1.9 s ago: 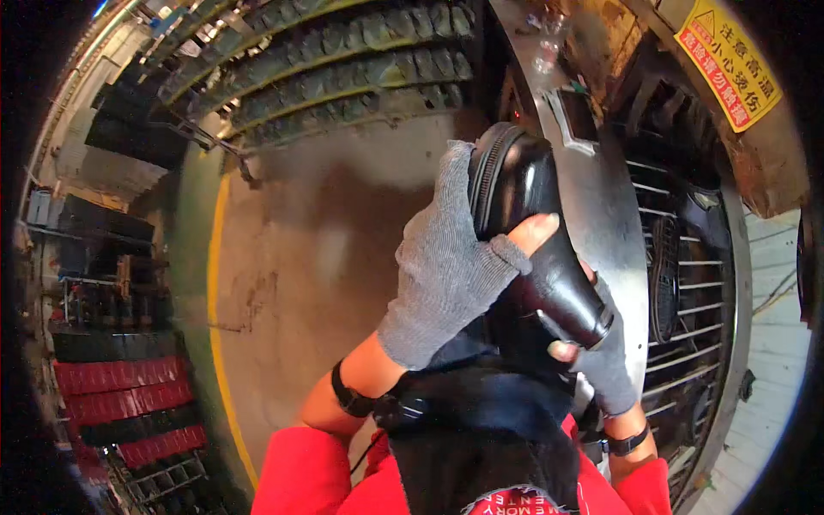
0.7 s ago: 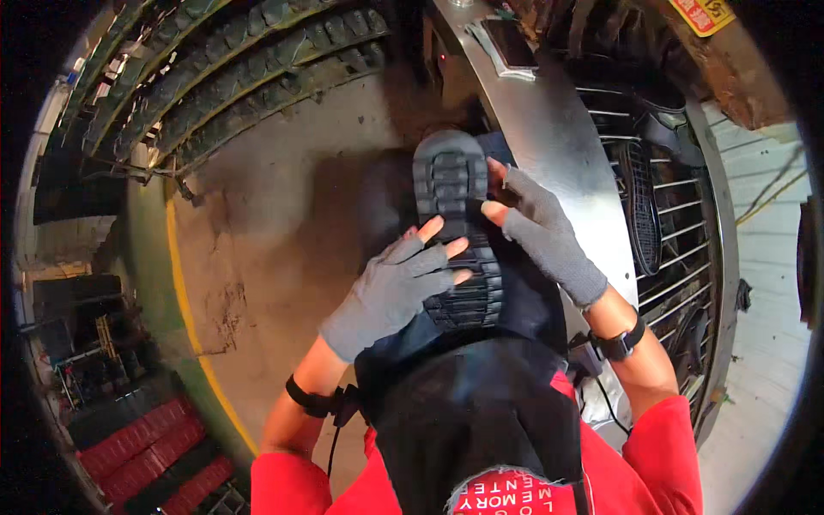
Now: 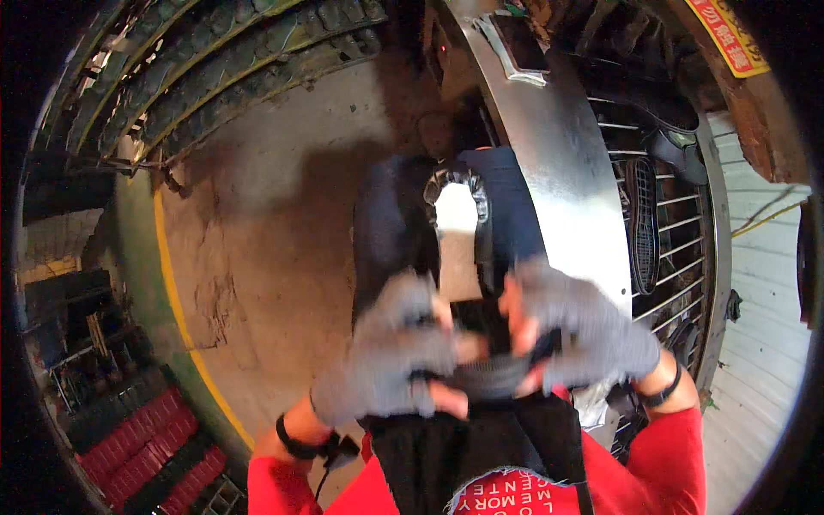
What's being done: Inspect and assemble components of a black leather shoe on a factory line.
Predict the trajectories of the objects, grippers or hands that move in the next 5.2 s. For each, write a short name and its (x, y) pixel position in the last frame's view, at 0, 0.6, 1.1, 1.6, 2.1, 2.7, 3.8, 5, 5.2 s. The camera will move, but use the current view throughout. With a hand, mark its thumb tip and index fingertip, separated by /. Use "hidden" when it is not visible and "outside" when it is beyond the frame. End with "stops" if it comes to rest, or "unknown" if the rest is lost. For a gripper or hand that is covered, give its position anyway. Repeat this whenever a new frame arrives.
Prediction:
black leather shoe: (463, 283) (466, 185) (463, 174) (523, 254) (657, 296) (678, 331) hidden hidden hidden
black leather shoe upper: (676, 152) (676, 152) (676, 152) (676, 152) (676, 152) (676, 152) (671, 153) (670, 250) (645, 249)
black rubber sole: (641, 225) (641, 225) (641, 225) (641, 225) (641, 225) (651, 210) (470, 242) (478, 254) (492, 275)
left hand: (461, 395)/(462, 337) (466, 247)/(445, 191) (466, 224)/(442, 160) (514, 364)/(497, 175) (504, 297)/(540, 266) (459, 243)/(468, 230) (467, 251)/(469, 241) (447, 232)/(435, 202) (526, 207)/(506, 151)
right hand: (524, 380)/(515, 327) (485, 245)/(491, 200) (477, 220)/(479, 150) (603, 252)/(546, 210) (681, 323)/(672, 318) (627, 229)/(658, 216) (656, 158)/(670, 135) (685, 268)/(674, 263) (661, 298)/(650, 274)

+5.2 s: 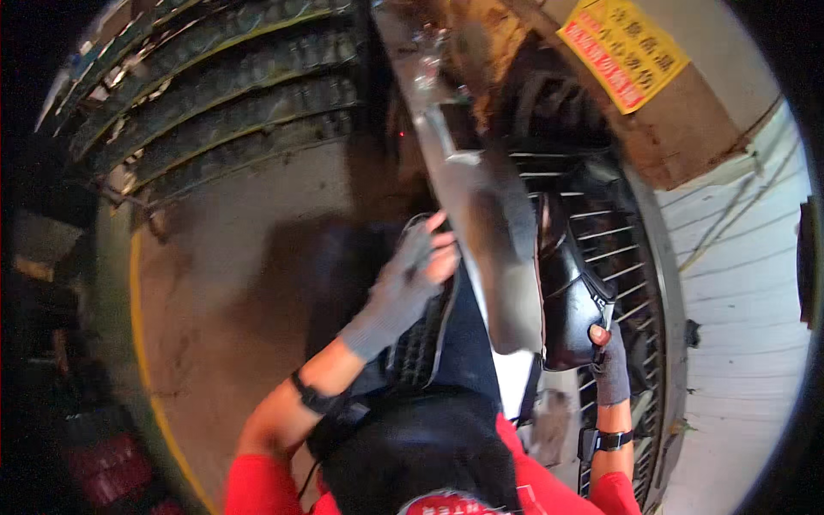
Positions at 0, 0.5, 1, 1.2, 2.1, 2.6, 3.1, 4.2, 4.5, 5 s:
black leather shoe upper: (570, 290) (433, 314) (519, 296) (514, 294) (430, 315) (341, 349) (364, 351) (475, 290) (456, 276) (483, 300)
black rubber sole: (422, 315) (415, 303) (407, 288) (399, 284) (403, 223) (341, 258) (395, 284) (446, 243) (393, 226) (416, 270)
left hand: (444, 256)/(431, 217) (356, 209)/(417, 204) (382, 206)/(421, 199) (346, 190)/(393, 174) (356, 202)/(410, 186) (299, 320)/(299, 208) (349, 301)/(358, 243) (474, 284)/(428, 221) (459, 261)/(388, 195) (459, 346)/(377, 259)
right hand: (590, 327)/(580, 311) (475, 312)/(437, 320) (557, 286)/(517, 291) (553, 279)/(507, 280) (475, 292)/(428, 303) (408, 318)/(423, 349) (455, 343)/(435, 302) (523, 345)/(480, 298) (480, 373)/(479, 294) (522, 350)/(486, 307)

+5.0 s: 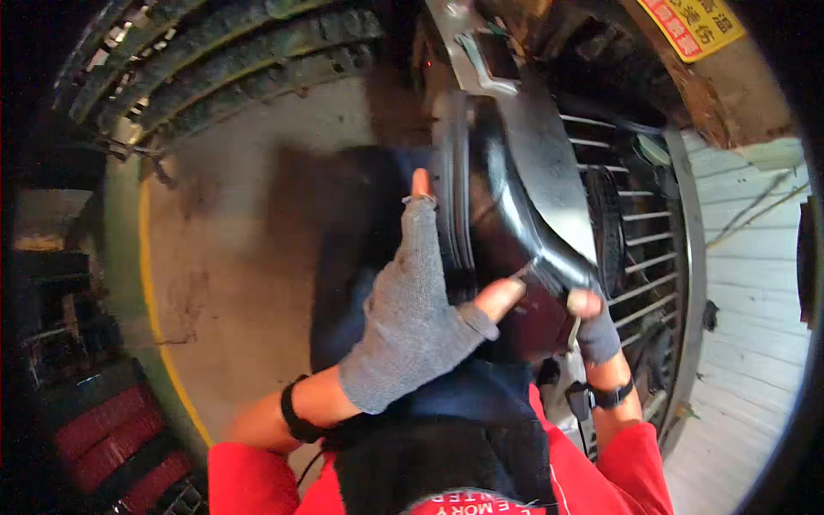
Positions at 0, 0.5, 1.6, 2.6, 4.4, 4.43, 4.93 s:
black leather shoe upper: (521, 238) (451, 238) (444, 166) (466, 212) (628, 302) (638, 307) (662, 334)
black rubber sole: (453, 193) (441, 225) (452, 218) (484, 287) (604, 283) (614, 290) hidden
black rubber sole: (605, 232) (605, 232) (605, 232) (605, 232) (605, 232) (605, 232) (623, 232)
left hand: (501, 285)/(412, 172) (406, 295)/(450, 285) (440, 251)/(432, 193) (413, 272)/(421, 213) (462, 225)/(473, 216) (449, 232)/(459, 224) (434, 226)/(440, 226)
right hand: (569, 299)/(525, 247) (480, 198)/(475, 163) (472, 251)/(477, 214) (503, 296)/(471, 187) (644, 320)/(633, 305) (652, 327)/(644, 315) (595, 256)/(625, 240)

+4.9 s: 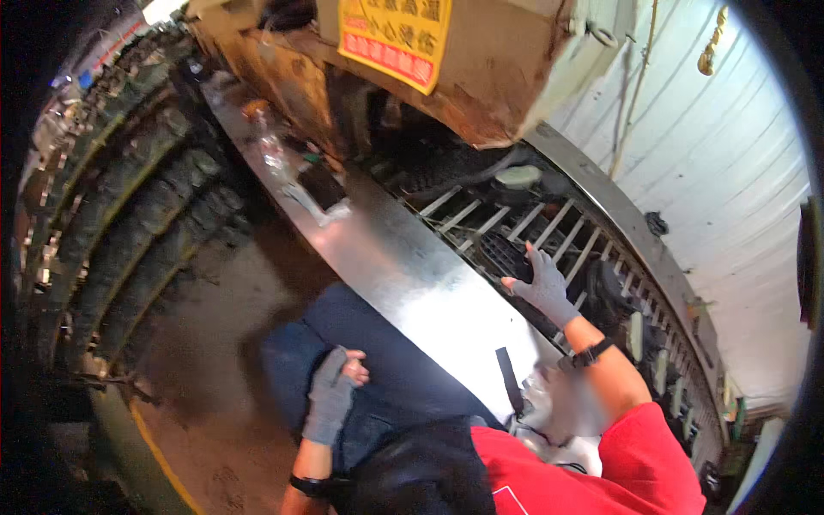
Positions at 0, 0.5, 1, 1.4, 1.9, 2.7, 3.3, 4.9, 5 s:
black leather shoe upper: (521, 187) (521, 187) (521, 187) (523, 203) (550, 276) (391, 355) (412, 315) (355, 380) (354, 380)
black rubber sole: (509, 260) (371, 353) (366, 364) (367, 361) (356, 367) (366, 372) (372, 375) (285, 314) (284, 314)
black rubber sole: (457, 173) (457, 173) (482, 227) (493, 250) stops
left hand: (355, 361)/(362, 356) (357, 355)/(366, 344) (353, 374)/(355, 359) (354, 371)/(354, 358) (305, 362)/(307, 339) (323, 302)/(322, 273) (353, 301)/(344, 284) (233, 308)/(288, 272) (234, 309)/(290, 273)
right hand: (509, 286)/(530, 248) (428, 296)/(421, 264) (498, 230)/(499, 239) (534, 172)/(526, 186) (578, 270)/(548, 273) (416, 340)/(395, 363) (436, 286)/(392, 305) (393, 345)/(365, 375) (392, 345)/(365, 376)

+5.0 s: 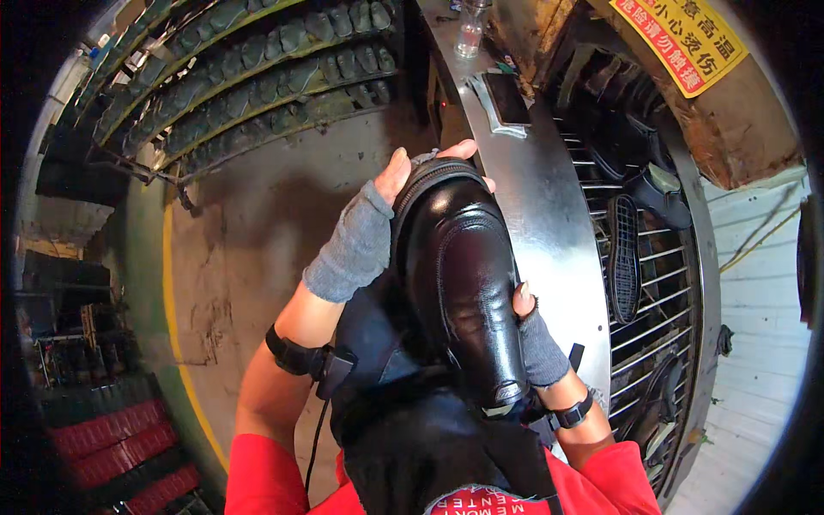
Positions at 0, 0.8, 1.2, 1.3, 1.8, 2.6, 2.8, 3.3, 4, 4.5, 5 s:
black leather shoe upper: (466, 290) (382, 314) (397, 348) (410, 348) (583, 380) (540, 318) (498, 298) (440, 292) (421, 252) (434, 174) (430, 166)
black rubber sole: (431, 180) (382, 213) (391, 259) (417, 264) (509, 271) (482, 260) (450, 246) (435, 278) (456, 358) (446, 271) (448, 264)
left hand: (394, 139)/(465, 144) (309, 319)/(317, 170) (311, 311)/(373, 220) (319, 315)/(395, 233) (537, 351)/(529, 220) (497, 347)/(442, 246) (499, 339)/(424, 237) (410, 334)/(443, 328) (426, 377)/(430, 320) (437, 271)/(424, 226) (437, 247)/(424, 200)
right hand: (530, 278)/(462, 291) (435, 306)/(430, 333) (450, 328)/(437, 278) (474, 327)/(452, 275) (535, 320)/(531, 248) (599, 339)/(549, 301) (561, 360)/(535, 293) (476, 251)/(475, 213) (483, 364)/(471, 319) (460, 271)/(467, 242) (449, 257)/(456, 203)

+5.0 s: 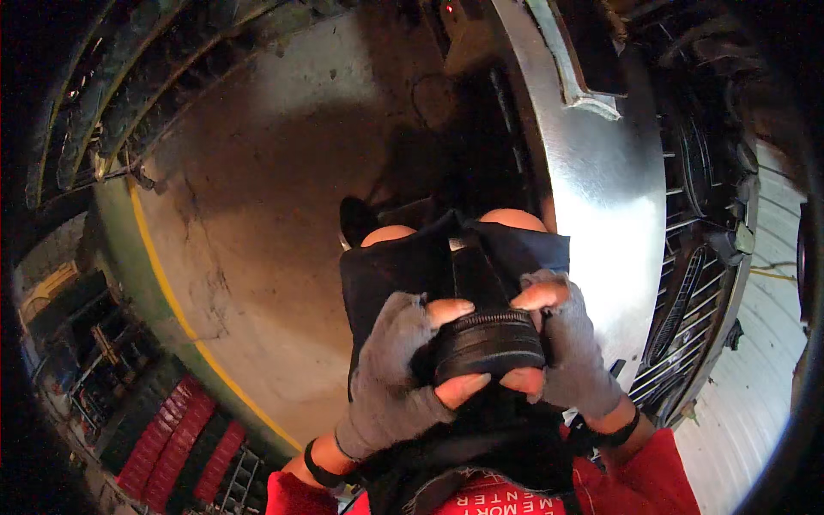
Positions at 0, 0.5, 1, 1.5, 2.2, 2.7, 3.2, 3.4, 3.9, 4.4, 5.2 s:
black leather shoe upper: (483, 283) (513, 435) (662, 387) (679, 390) hidden hidden hidden hidden hidden hidden hidden
black rubber sole: (489, 348) (506, 479) (645, 364) hidden hidden hidden hidden hidden hidden hidden hidden
black rubber sole: (676, 303) (676, 303) (676, 303) (676, 303) (464, 321) (492, 316) (490, 344) (489, 364) (489, 367) (489, 370) (515, 375)
black leather shoe upper: (734, 247) (734, 247) (734, 247) (734, 247) (734, 247) (717, 294) (704, 274) (673, 308) (533, 499) (612, 415) (522, 478)
left hand: (482, 378)/(460, 289) (487, 503)/(491, 362) (563, 451)/(611, 436) (461, 375)/(471, 353) (470, 333)/(474, 303) (484, 330)/(481, 301) (485, 342)/(484, 306) (461, 357)/(451, 316) outside/(565, 387) (522, 288)/(524, 235) (452, 488)/(587, 329)
right hand: (496, 374)/(512, 286) (538, 512)/(538, 402) (684, 406)/(672, 380) (665, 369)/(696, 361) (686, 254)/(725, 206) (712, 320)/(720, 309) (703, 294)/(697, 278) (682, 340)/(673, 324) (604, 463)/(555, 385) (643, 417)/(597, 380) (592, 415)/(516, 374)

